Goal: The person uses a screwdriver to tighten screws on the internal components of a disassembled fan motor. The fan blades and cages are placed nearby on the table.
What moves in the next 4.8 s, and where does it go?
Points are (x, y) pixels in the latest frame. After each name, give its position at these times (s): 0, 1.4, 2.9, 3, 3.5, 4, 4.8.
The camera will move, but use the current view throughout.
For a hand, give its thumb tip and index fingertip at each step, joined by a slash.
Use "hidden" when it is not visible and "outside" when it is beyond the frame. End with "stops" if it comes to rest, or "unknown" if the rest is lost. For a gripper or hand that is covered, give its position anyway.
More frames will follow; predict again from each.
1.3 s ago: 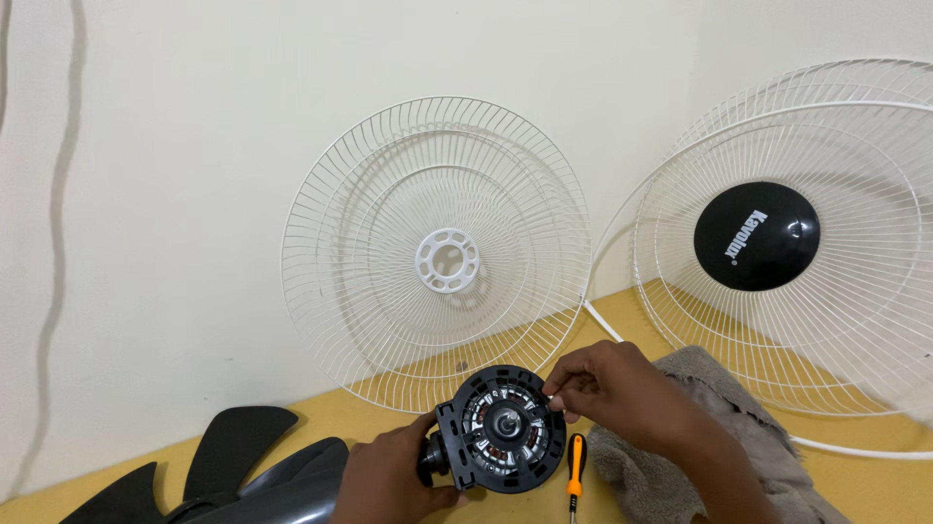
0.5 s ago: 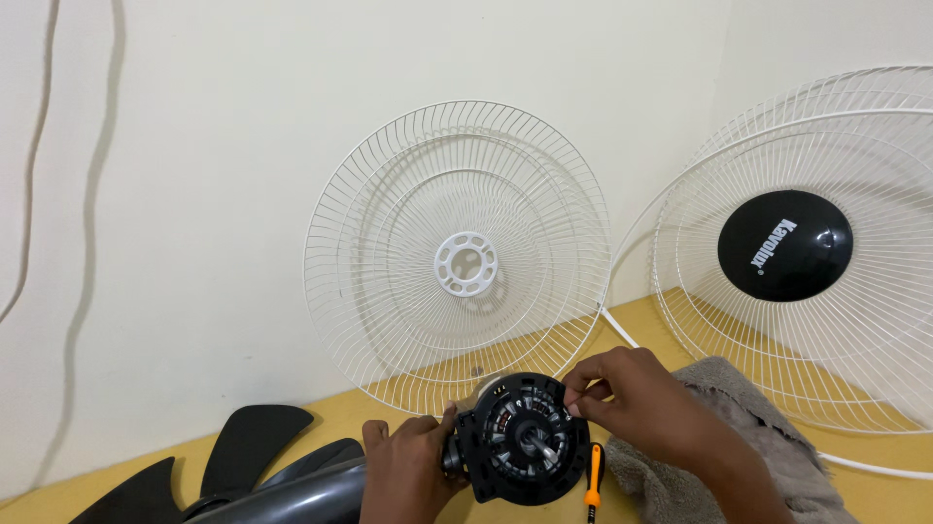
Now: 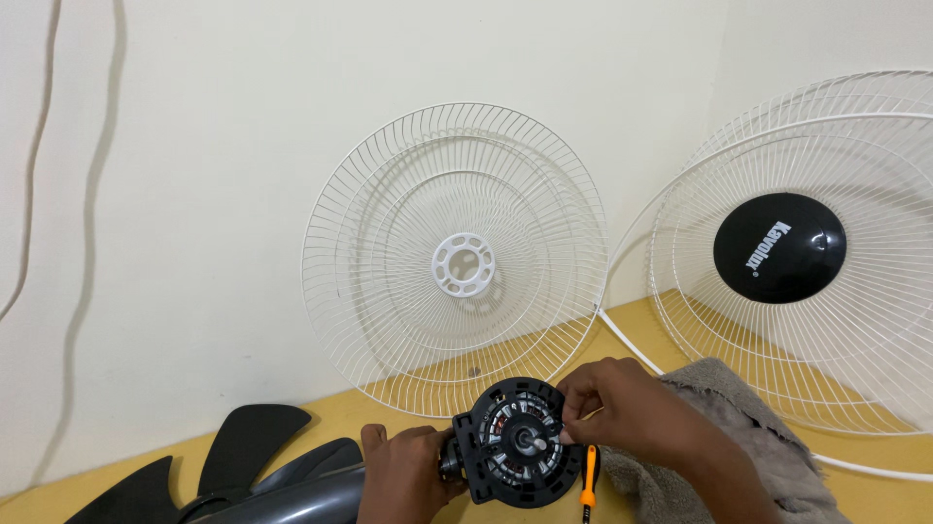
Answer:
right hand: (567, 429)/(576, 427) (562, 440)/(559, 420) (585, 415)/(588, 416) (581, 421)/(589, 422) (580, 432)/(597, 429) (578, 435)/(597, 434) (562, 434)/(563, 430)

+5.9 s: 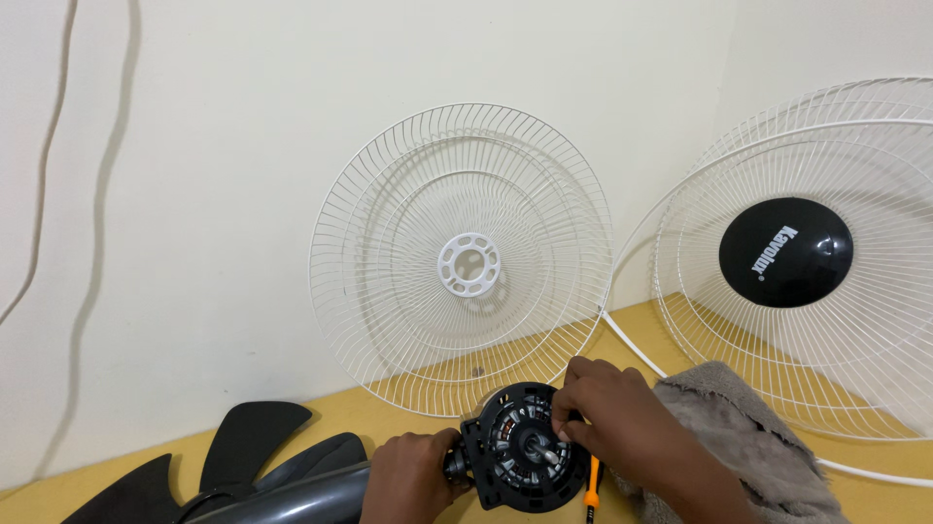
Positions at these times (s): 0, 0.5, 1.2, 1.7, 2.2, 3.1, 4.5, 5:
orange and black screwdriver: (593, 483) (593, 483) (593, 483) (632, 399) (581, 398) (578, 396) (573, 410) (575, 384)
right hand: (563, 439)/(562, 430) (550, 436)/(554, 381) (597, 410)/(609, 423) (618, 385)/(639, 387) (583, 398)/(567, 381) (577, 395)/(562, 375) (558, 431)/(569, 405) (564, 404)/(573, 378)

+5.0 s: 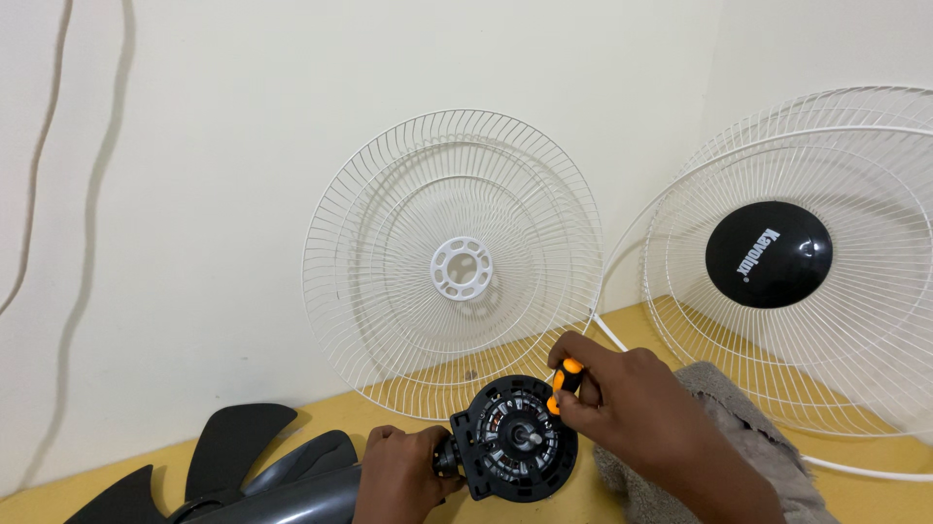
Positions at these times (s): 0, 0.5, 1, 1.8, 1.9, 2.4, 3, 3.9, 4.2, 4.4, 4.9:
orange and black screwdriver: (564, 387) (565, 411) (559, 405) (578, 401) (579, 397) (566, 380) (560, 381) (556, 361) (539, 359) (543, 365) (534, 365)
left hand: (461, 483)/(450, 442) (459, 484)/(449, 442) (461, 485)/(451, 442) (462, 485)/(452, 444) (463, 483)/(452, 445) (461, 485)/(449, 436) (465, 487)/(442, 472) (458, 480)/(439, 466) stops
right hand: (554, 407)/(563, 381) (547, 424)/(584, 419) (534, 431)/(548, 410) (580, 419)/(580, 389) (575, 414)/(585, 390) (551, 386)/(564, 372) (529, 391)/(565, 371) (518, 365)/(540, 345) (528, 365)/(527, 360) (529, 366)/(527, 343) (533, 371)/(519, 321)

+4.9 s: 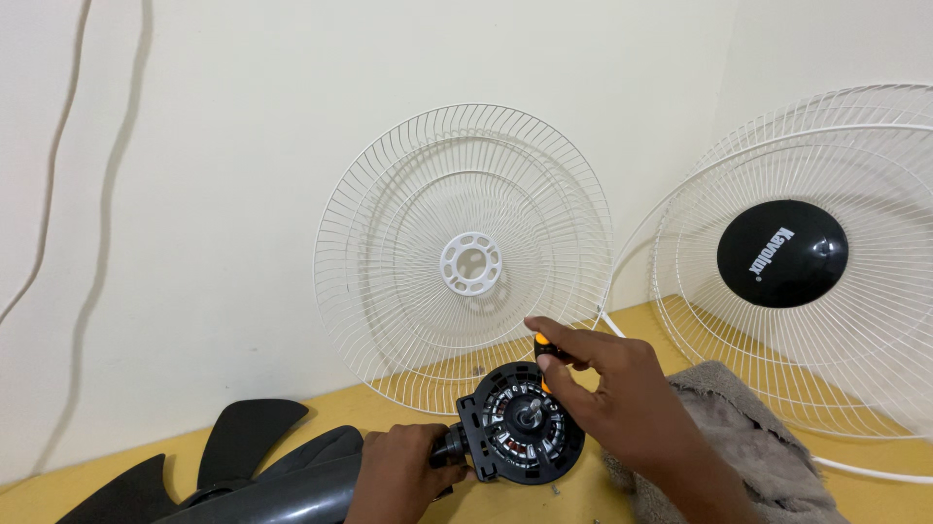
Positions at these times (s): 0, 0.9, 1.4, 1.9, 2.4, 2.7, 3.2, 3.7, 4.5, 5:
orange and black screwdriver: (545, 361) (551, 375) (562, 370) (556, 359) (558, 363) (560, 359) (557, 364) (570, 355) (553, 355) (561, 356)
right hand: (544, 368)/(530, 318) (552, 374)/(532, 329) (533, 372)/(569, 354) (551, 368)/(535, 314) (541, 367)/(560, 342) (537, 368)/(553, 333) (550, 362)/(547, 334) (550, 354)/(555, 326) (530, 358)/(550, 332) (532, 353)/(558, 326)

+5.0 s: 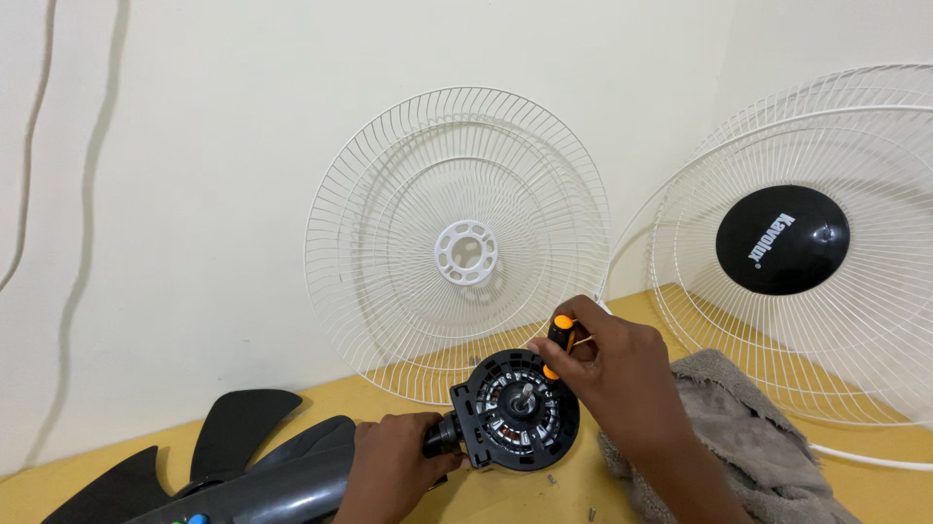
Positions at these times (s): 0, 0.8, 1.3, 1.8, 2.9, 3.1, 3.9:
right hand: (528, 344)/(554, 317) (548, 338)/(578, 320) (540, 356)/(529, 304) (544, 358)/(544, 330) (538, 352)/(541, 319) (538, 356)/(557, 335) (547, 353)/(547, 312)

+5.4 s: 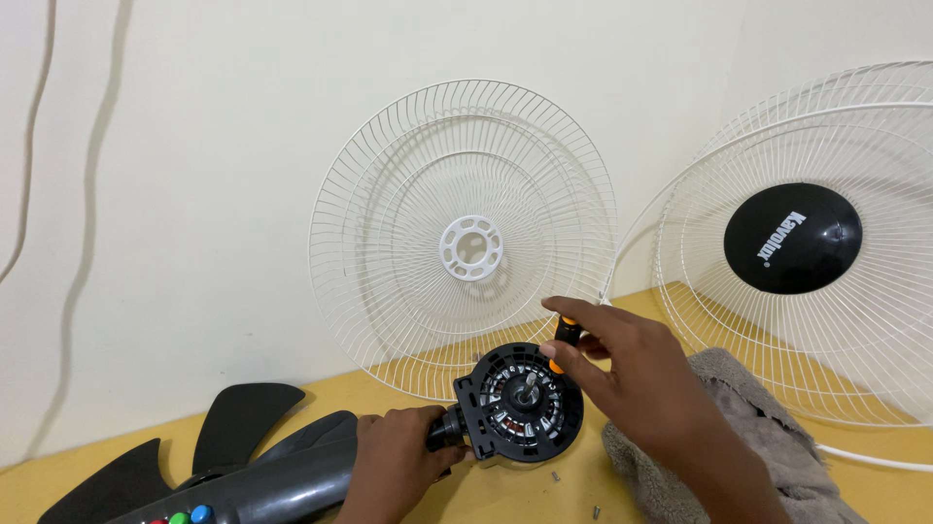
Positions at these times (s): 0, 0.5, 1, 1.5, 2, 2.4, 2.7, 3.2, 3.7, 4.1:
right hand: (550, 344)/(548, 299) (549, 346)/(556, 319) (539, 335)/(569, 312) (563, 351)/(553, 314) (545, 353)/(569, 331) (538, 352)/(565, 328) (555, 353)/(543, 310) (548, 349)/(556, 324) (546, 337)/(586, 334) (553, 345)/(548, 300)

